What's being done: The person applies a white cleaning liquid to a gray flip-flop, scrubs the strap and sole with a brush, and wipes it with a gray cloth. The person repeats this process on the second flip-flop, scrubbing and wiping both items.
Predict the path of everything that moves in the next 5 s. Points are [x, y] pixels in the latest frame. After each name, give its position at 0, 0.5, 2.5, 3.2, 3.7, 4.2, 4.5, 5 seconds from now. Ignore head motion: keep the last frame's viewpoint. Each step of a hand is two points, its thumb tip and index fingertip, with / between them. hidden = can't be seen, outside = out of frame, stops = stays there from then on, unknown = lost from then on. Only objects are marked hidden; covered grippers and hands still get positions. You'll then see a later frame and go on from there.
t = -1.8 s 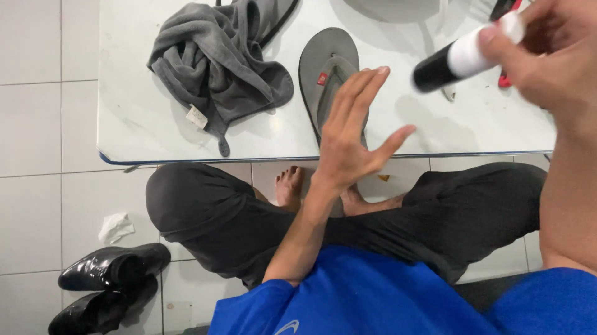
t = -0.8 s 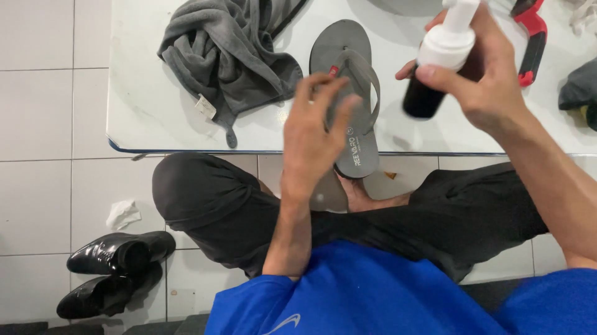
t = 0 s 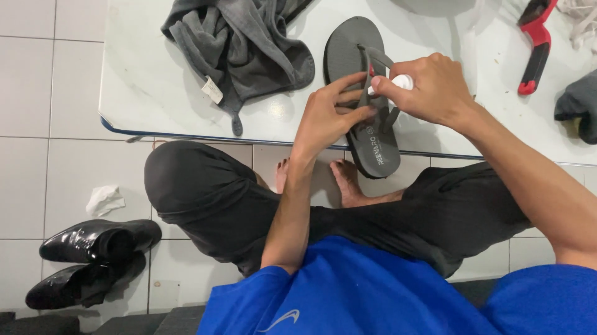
black and white foam pump bottle: [401, 86] [395, 87] [527, 31] stops
black toothbrush: hidden hidden [472, 29] [415, 64] [416, 66] [419, 52] [408, 71] [405, 74]
left hand: [369, 117]/[366, 76] [368, 118]/[365, 78] [367, 134]/[366, 76] [369, 134]/[368, 76] [369, 136]/[369, 78] stops
right hand: [378, 83]/[388, 91] [379, 86]/[388, 89] [481, 53]/[473, 37] [411, 64]/[417, 58] [412, 65]/[421, 60] [414, 61]/[421, 52] [404, 74]/[412, 70] [405, 72]/[409, 67]

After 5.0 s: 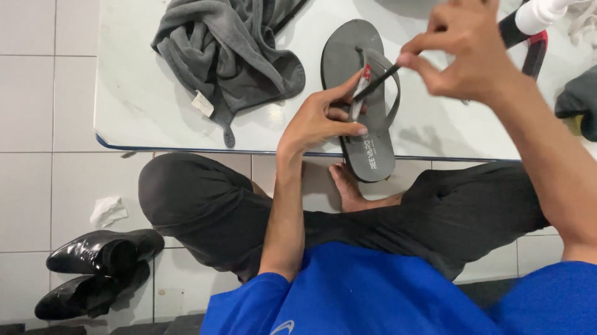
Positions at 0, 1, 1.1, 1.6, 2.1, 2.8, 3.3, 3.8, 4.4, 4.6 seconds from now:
black toothbrush: [401, 63] [387, 86] [394, 67] [411, 44] [400, 45] [400, 42] [415, 27] [411, 35] [380, 80] [382, 81]
left hand: [362, 134]/[363, 72] [360, 133]/[365, 73] [361, 135]/[366, 74] [359, 136]/[365, 72] [361, 138]/[353, 61] [362, 134]/[361, 69] [364, 131]/[360, 65] [361, 128]/[360, 68] [298, 69]/[340, 52] [302, 73]/[342, 48]
right hand: [401, 61]/[405, 56] [391, 68]/[399, 68] [400, 60]/[405, 58] [416, 43]/[422, 43] [404, 36]/[406, 32] [404, 33]/[406, 31] [415, 31]/[418, 26] [408, 39]/[412, 35] [371, 78]/[380, 82] [373, 76]/[381, 80]

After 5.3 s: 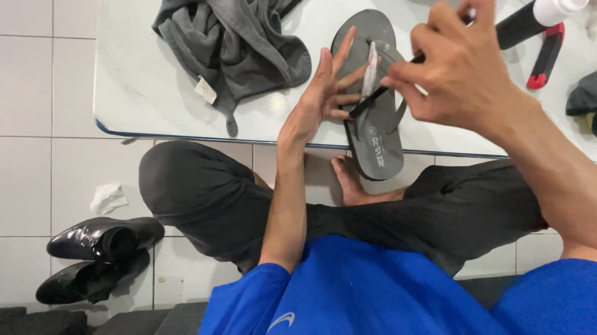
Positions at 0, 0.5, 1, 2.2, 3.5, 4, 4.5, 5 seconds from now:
black toothbrush: [394, 81] [396, 81] [397, 76] [383, 98] [390, 76] [411, 51] [408, 47] [397, 71]
left hand: [319, 65]/[352, 33] [320, 66]/[356, 35] [319, 67]/[356, 37] [322, 63]/[367, 54] [321, 65]/[367, 59] stops
right hand: [387, 72]/[396, 71] [388, 76]/[400, 76] [391, 70]/[400, 71] [389, 75]/[396, 77] [391, 67]/[399, 72] [408, 49]/[413, 48] [407, 46]/[412, 46] [399, 62]/[408, 66]

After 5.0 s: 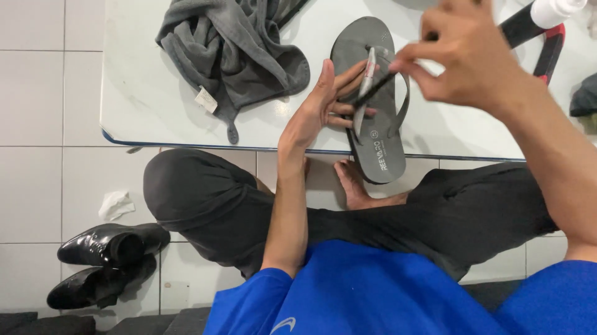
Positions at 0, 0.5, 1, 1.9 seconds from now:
black toothbrush: [396, 72] [385, 89] [376, 109] [393, 86]
right hand: [397, 63]/[406, 67] [393, 68]/[401, 68] [382, 87]/[392, 88] [403, 64]/[408, 61]

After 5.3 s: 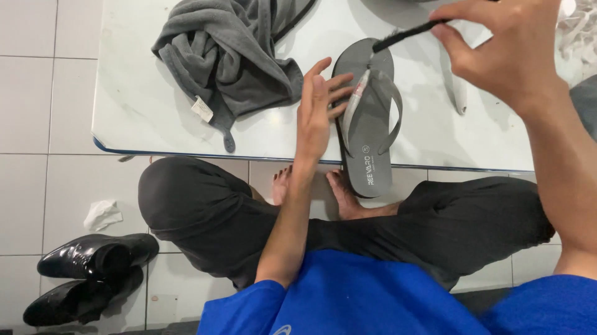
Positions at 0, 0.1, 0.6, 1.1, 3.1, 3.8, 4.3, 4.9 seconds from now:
gray flip-flop with red tag: [367, 116] [363, 117] [364, 116] [364, 118] [362, 107] [366, 120] [363, 118] [383, 91]
black toothbrush: [431, 25] [418, 44] [439, 25] hidden [420, 32] stops
gray cloth with white label: [227, 62] [227, 62] [227, 62] [227, 62] [229, 59] [269, 62] [269, 62] [282, 64]
left hand: [316, 82]/[328, 59] [307, 84]/[327, 61] [312, 86]/[336, 64] [310, 82]/[335, 67] [239, 69]/[230, 56] [353, 86]/[355, 68] [357, 71]/[354, 69] [372, 67]/[369, 64]
right hand: [439, 28]/[438, 20] [430, 49]/[427, 37] [457, 28]/[450, 25] unknown

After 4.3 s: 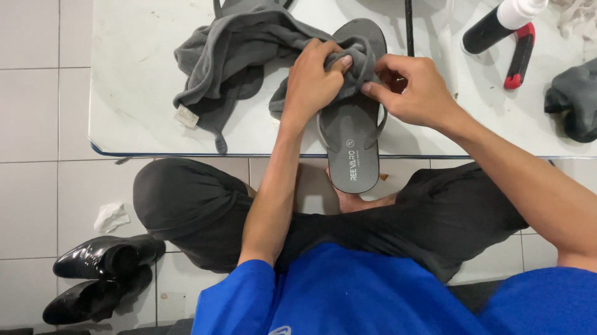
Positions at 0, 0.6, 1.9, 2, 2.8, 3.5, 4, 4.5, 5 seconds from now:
gray flip-flop with red tag: [354, 110] [368, 81] [383, 62] [389, 57] [398, 66] [399, 62] [371, 97] [362, 94] [364, 85]
gray cloth with white label: [257, 56] [264, 56] [261, 65] [260, 65] [261, 70] [268, 76] [263, 65] [255, 76] [285, 89]
left hand: [345, 63]/[344, 60] [354, 56]/[353, 53] [374, 83]/[368, 75] [375, 89]/[371, 78] [354, 78]/[345, 93] [374, 117]/[358, 42] [341, 53]/[336, 47] [350, 60]/[348, 61] [293, 49]/[287, 41]
right hand: [368, 90]/[373, 84] [393, 40]/[393, 48] [418, 27]/[412, 48] [435, 18]/[424, 38] outside/[467, 14] outside/[482, 28] [407, 34]/[402, 61] [378, 64]/[377, 83] [389, 58]/[377, 74]

